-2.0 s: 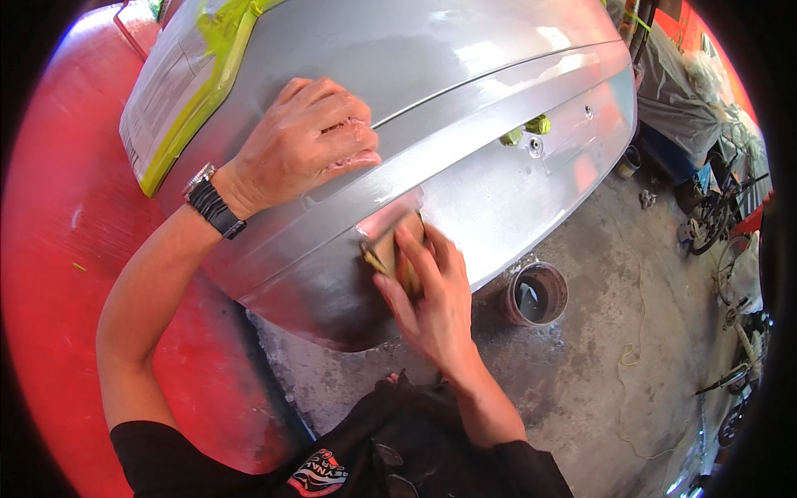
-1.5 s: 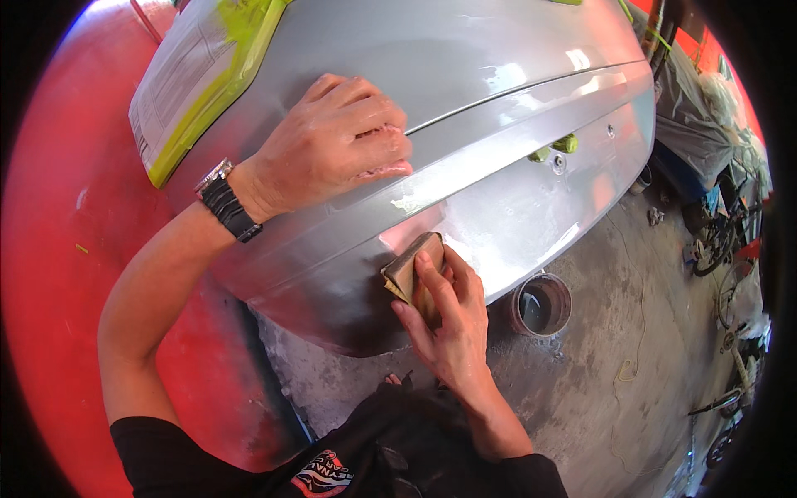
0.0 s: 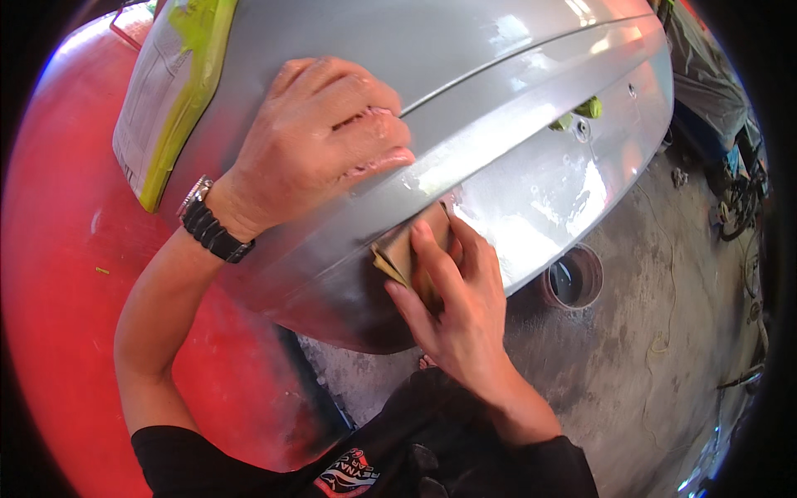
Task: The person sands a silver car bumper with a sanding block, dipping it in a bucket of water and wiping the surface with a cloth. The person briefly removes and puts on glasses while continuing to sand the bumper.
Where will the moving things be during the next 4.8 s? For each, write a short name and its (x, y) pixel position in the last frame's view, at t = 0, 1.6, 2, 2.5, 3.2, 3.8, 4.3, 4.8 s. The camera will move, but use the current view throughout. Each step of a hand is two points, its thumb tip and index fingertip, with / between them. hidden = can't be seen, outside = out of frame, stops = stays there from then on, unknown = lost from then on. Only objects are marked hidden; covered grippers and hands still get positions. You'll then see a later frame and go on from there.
sanding block wrapped in sandpaper: (415, 251) (571, 405) (603, 449) (596, 448) (601, 447) (610, 469) (598, 455) (580, 474)
pink cloth: (371, 162) (608, 365) (635, 431) (626, 439) (627, 442) (631, 466) (606, 459) (576, 481)
black-framed eyeglasses: (427, 473) (427, 473) (427, 473) (485, 437) (543, 441) (699, 387) (655, 386) (622, 416)
left hand: (391, 159)/(390, 142) (624, 464)/(660, 406) outside (500, 491)/(521, 494) outside (704, 405)/(708, 401) (666, 400)/(668, 400) (681, 402)/(674, 404)
right hand: (399, 297)/(420, 233) (623, 369)/(614, 343) (644, 446)/(646, 415) (630, 462)/(638, 428) (629, 459)/(639, 435) (634, 488)/(650, 447) (626, 471)/(630, 421) (599, 497)/(612, 445)

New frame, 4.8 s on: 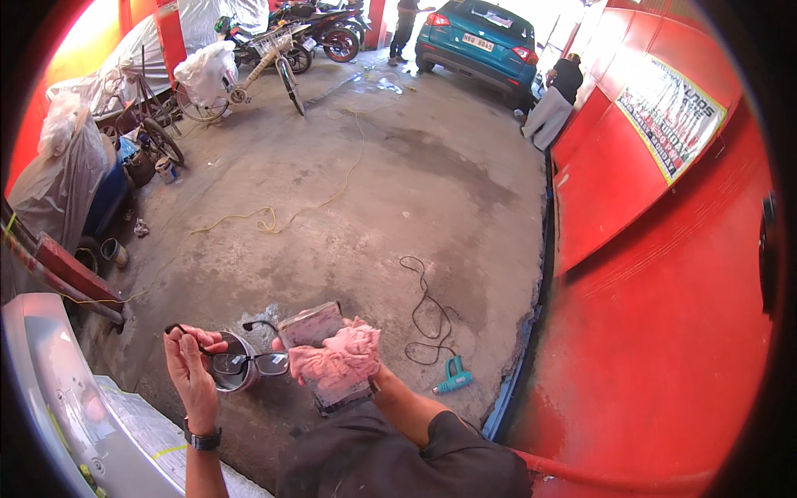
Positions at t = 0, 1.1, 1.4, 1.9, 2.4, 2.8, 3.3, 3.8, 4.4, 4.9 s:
sanding block wrapped in sandpaper: (326, 359) (355, 380) (364, 356) (344, 333) (331, 318) (346, 328) (338, 331) (352, 345) (308, 331) (252, 279)
pink cloth: (336, 356) (408, 459) (404, 448) (418, 423) (417, 401) (419, 383) (338, 388) (341, 394) (344, 400) (359, 353)
black-framed eyeglasses: (250, 362) (269, 398) (221, 407) (252, 482) (258, 395) (243, 365) (245, 417) (262, 446) hidden hidden
left hand: (190, 335)/(200, 333) (219, 404)/(223, 398) (170, 423)/(169, 414) outside/(181, 491) (197, 398)/(194, 396) (191, 369)/(186, 363) (189, 439)/(193, 441) outside/(203, 491) unknown
right hand: (342, 314)/(291, 335) (392, 330)/(305, 331) (398, 313)/(322, 301) (372, 289)/(304, 283) (355, 280)/(301, 280) (374, 284)/(310, 289) (338, 289)/(315, 303) (356, 307)/(326, 319) (299, 281)/(247, 276) (247, 255)/(206, 258)

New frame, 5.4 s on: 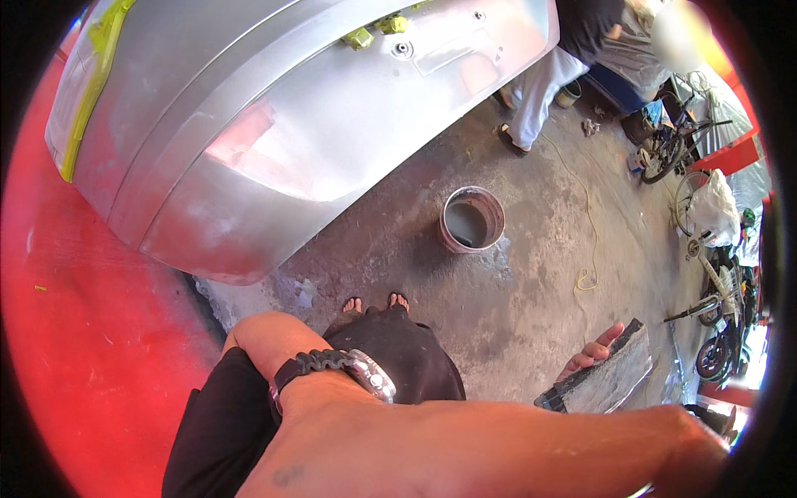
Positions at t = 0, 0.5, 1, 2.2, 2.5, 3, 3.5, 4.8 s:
sanding block wrapped in sandpaper: (606, 377) (608, 362) (610, 372) (562, 192) (417, 102) (275, 179) (257, 168) (246, 182)
pink cloth: hidden hidden hidden (510, 354) (433, 292) (167, 134) (206, 113) (190, 115)
right hand: (625, 388)/(634, 332) (618, 383)/(618, 326) (625, 391)/(623, 329) (624, 192)/(597, 158) (436, 61)/(447, 53) (272, 215)/(277, 163) (253, 201)/(257, 146) (245, 221)/(245, 162)

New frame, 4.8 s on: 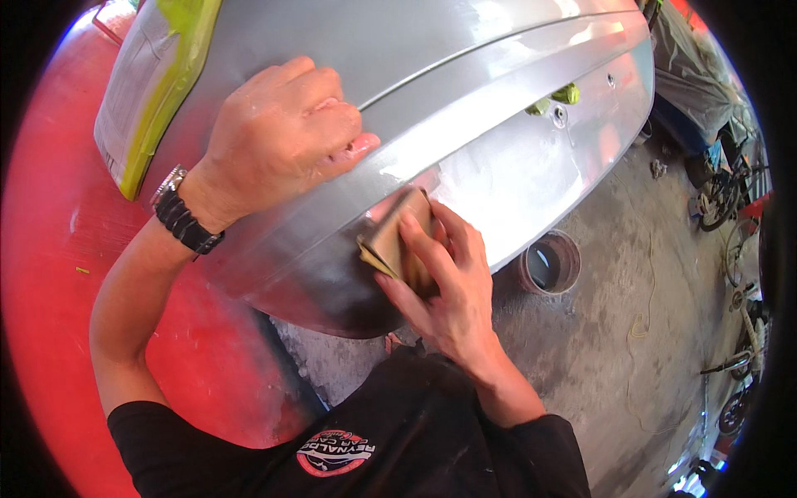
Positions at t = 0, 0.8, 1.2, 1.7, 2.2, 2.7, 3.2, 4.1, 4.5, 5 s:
sanding block wrapped in sandpaper: (398, 239) (401, 240) (402, 244) (404, 254) (389, 240) (413, 258) (402, 248) (405, 234) (432, 241) (429, 239)
pink cloth: (342, 149) (367, 149) (370, 150) (363, 158) (352, 150) (334, 150) (329, 150) (355, 152) (368, 149) (371, 146)
left hand: (358, 139)/(329, 136) (367, 148)/(345, 137) (377, 143)/(340, 139) (369, 144)/(335, 140) (364, 141)/(333, 139) (354, 142)/(333, 138) (356, 149)/(329, 141) (377, 153)/(339, 139) (379, 150)/(344, 132) (378, 151)/(344, 132)
right hand: (388, 280)/(405, 220) (387, 279)/(405, 217) (385, 279)/(407, 217) (382, 283)/(401, 218) (374, 278)/(395, 212) (401, 299)/(419, 239) (393, 288)/(409, 228) (399, 270)/(410, 196) (425, 280)/(418, 199) (417, 271)/(420, 203)

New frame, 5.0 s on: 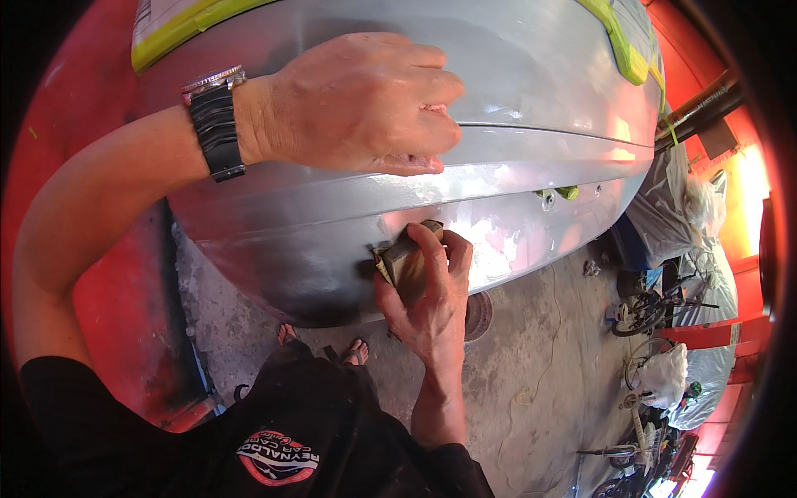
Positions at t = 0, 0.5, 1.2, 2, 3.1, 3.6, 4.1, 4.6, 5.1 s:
sanding block wrapped in sandpaper: (406, 258) (407, 260) (416, 246) (390, 233) (364, 278) (391, 234) (400, 233) (432, 244) (400, 228)
pink cloth: (421, 159) (412, 158) (384, 135) (401, 146) (396, 151) (402, 145) (402, 147) (390, 140) (394, 140)
left hand: (421, 165)/(408, 134) (426, 166)/(409, 135) (408, 150)/(399, 131) (421, 149)/(404, 133) (414, 146)/(396, 135) (416, 144)/(402, 129) (417, 145)/(403, 131) (405, 139)/(395, 131) (408, 139)/(397, 131)
right hand: (381, 282)/(415, 223) (364, 281)/(435, 242) (383, 275)/(439, 228) (368, 261)/(422, 211) (349, 309)/(401, 254) (360, 267)/(411, 217) (367, 264)/(418, 214) (401, 266)/(447, 226) (369, 257)/(417, 207)

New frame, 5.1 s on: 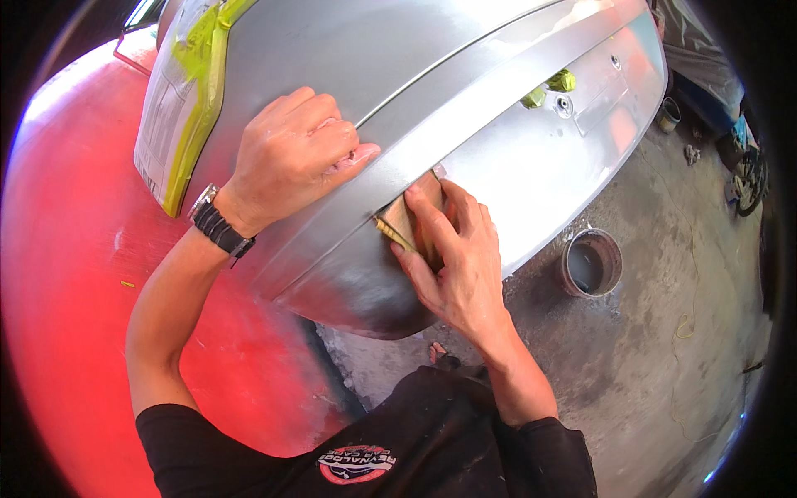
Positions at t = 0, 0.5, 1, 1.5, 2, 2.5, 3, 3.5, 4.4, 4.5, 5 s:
sanding block wrapped in sandpaper: (411, 218) (391, 243) (425, 212) (421, 243) (377, 269) (409, 232) (427, 260) (418, 252) (414, 229) (415, 284) (548, 313)
pink cloth: (344, 158) (354, 155) (352, 156) (347, 160) (358, 161) (362, 157) (343, 158) (340, 160) (340, 161) (338, 161) hidden
left hand: (360, 148)/(336, 153) (369, 147)/(340, 150) (366, 149)/(339, 151) (367, 149)/(337, 150) (373, 147)/(342, 147) (373, 149)/(341, 148) (364, 154)/(336, 153) (360, 149)/(335, 153) (366, 157)/(336, 152) (368, 161)/(337, 152) (427, 240)/(430, 234)
right hand: (403, 254)/(409, 193) (396, 286)/(391, 223) (416, 244)/(427, 186) (411, 282)/(421, 222) (388, 306)/(384, 244) (401, 268)/(407, 204) (418, 301)/(435, 239) (407, 287)/(418, 225) (410, 277)/(423, 214) (413, 320)/(422, 260) (537, 339)/(555, 293)

